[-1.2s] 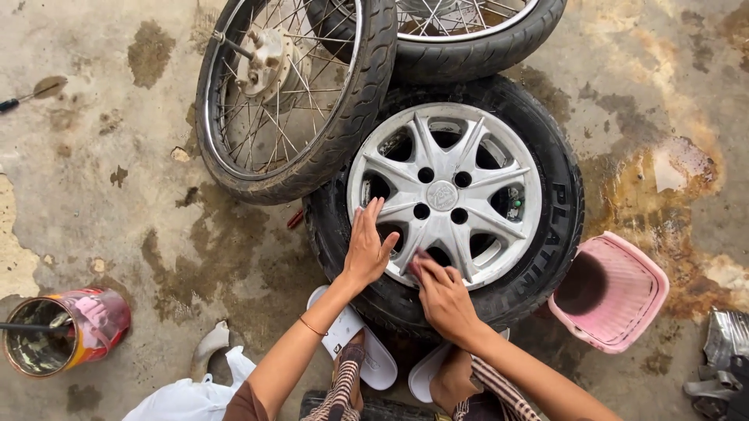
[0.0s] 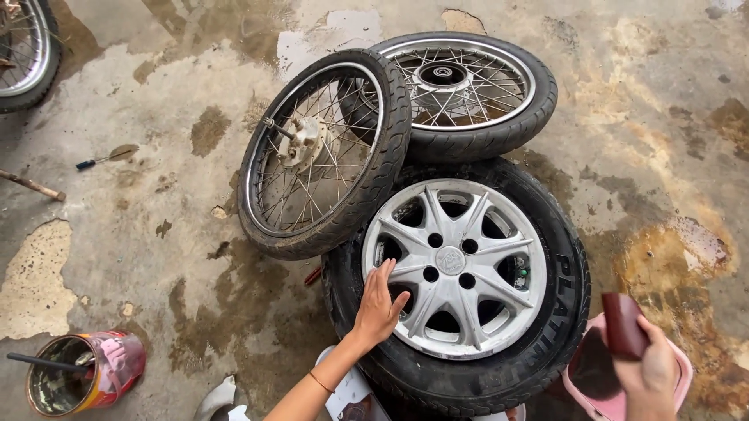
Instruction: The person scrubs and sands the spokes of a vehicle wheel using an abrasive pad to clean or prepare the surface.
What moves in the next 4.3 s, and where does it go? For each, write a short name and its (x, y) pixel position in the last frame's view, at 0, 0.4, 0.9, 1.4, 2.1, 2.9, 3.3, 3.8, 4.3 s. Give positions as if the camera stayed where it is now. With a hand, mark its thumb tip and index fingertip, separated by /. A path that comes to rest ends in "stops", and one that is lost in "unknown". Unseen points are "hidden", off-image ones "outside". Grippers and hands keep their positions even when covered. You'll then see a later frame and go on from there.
folded maroon sandpaper: (624, 325) (479, 276) (456, 283) (461, 300) (448, 277) (467, 293) (470, 299) (490, 297) (481, 298)
right hand: (640, 317)/(635, 315) (474, 283)/(476, 278) (432, 315)/(442, 281) (451, 334)/(452, 302) (436, 308)/(436, 276) (466, 321)/(466, 287) (467, 325)/(466, 290) (487, 317)/(487, 303) (480, 321)/(477, 298)

